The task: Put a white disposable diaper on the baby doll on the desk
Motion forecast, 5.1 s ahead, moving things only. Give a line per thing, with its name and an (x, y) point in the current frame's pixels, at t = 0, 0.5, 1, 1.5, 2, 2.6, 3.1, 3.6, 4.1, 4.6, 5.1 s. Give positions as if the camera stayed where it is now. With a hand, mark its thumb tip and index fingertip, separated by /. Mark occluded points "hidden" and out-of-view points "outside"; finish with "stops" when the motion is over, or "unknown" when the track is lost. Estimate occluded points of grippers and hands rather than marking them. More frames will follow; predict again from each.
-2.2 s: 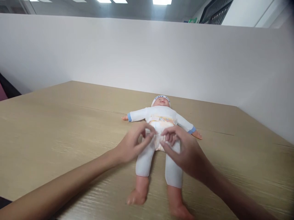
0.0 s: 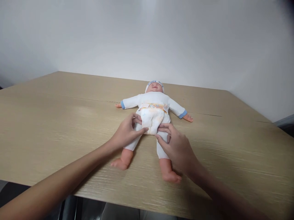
left hand: (148, 128)/(142, 122) (149, 127)/(146, 127) (148, 126)/(143, 121) (147, 129)/(139, 125) (148, 128)/(148, 129) (144, 120)/(146, 126) (148, 132)/(147, 131) (146, 126)/(147, 127) (144, 124)/(138, 121) (132, 126)/(136, 122) (136, 105)/(132, 98)
right hand: (158, 135)/(158, 130) (153, 136)/(154, 131) (156, 131)/(164, 127) (158, 133)/(164, 131) (156, 133)/(156, 133) (159, 126)/(161, 132) (153, 132)/(157, 136) (157, 130)/(160, 134) (160, 130)/(164, 130) (171, 140)/(169, 124) (168, 109)/(170, 102)

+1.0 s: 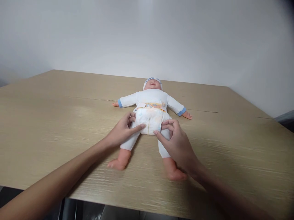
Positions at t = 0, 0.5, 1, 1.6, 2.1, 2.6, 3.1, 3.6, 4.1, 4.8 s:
baby doll in white outfit: (151, 111) (151, 111) (151, 111) (151, 111) (151, 111) (151, 111) (151, 111) (151, 111) (150, 111) (175, 130)
white disposable diaper: (150, 120) (150, 120) (149, 121) (150, 120) (150, 120) (151, 121) (150, 120) (151, 120) (151, 120) (187, 148)
left hand: (147, 125)/(142, 120) (145, 128)/(137, 124) (146, 127)/(147, 128) (142, 118)/(145, 124) (147, 131)/(145, 130) (145, 125)/(146, 126) (142, 123)/(136, 120) (130, 125)/(134, 121) (134, 103)/(130, 96) (140, 123)/(127, 119)
right hand: (155, 130)/(163, 126) (156, 131)/(163, 130) (154, 132)/(155, 132) (158, 125)/(160, 131) (152, 131)/(156, 135) (156, 129)/(159, 133) (159, 129)/(163, 128) (170, 139)/(168, 122) (167, 107)/(169, 100) (181, 115)/(178, 107)

